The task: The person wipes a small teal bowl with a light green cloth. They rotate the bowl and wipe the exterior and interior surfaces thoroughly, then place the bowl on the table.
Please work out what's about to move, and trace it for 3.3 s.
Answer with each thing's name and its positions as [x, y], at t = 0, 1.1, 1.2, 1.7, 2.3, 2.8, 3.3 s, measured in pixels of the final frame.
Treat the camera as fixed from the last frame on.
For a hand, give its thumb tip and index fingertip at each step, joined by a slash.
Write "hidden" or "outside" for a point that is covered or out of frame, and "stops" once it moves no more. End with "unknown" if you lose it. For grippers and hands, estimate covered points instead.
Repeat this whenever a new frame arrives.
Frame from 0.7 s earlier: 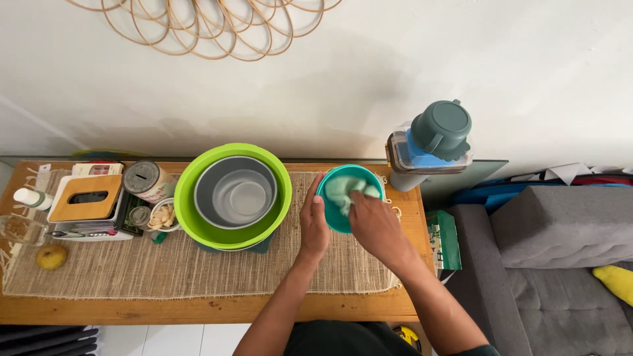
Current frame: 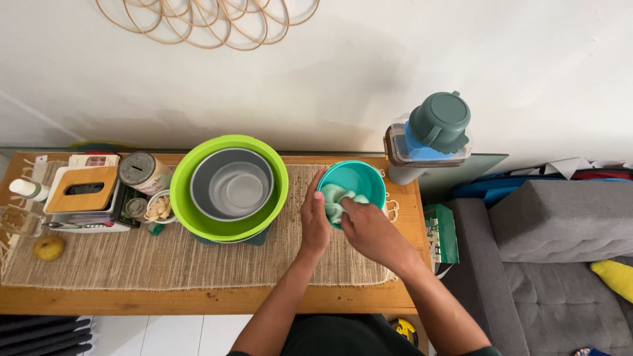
small teal bowl: [351, 194] [354, 195] [355, 197] [350, 193] [363, 195] [366, 180] [367, 172]
light green cloth: [338, 202] [350, 193] [345, 205] [373, 234] [373, 236] [375, 217] [362, 225]
left hand: [315, 191]/[320, 167] [319, 194]/[323, 172] [320, 195]/[323, 173] [314, 198]/[317, 178] [337, 196]/[337, 184] [344, 186]/[341, 176] [333, 183]/[329, 171]
right hand: [344, 215]/[341, 215] [360, 208]/[359, 208] [351, 214]/[350, 214] [388, 217]/[378, 215] [384, 226]/[380, 202] [387, 201]/[385, 186] [368, 204]/[351, 197]

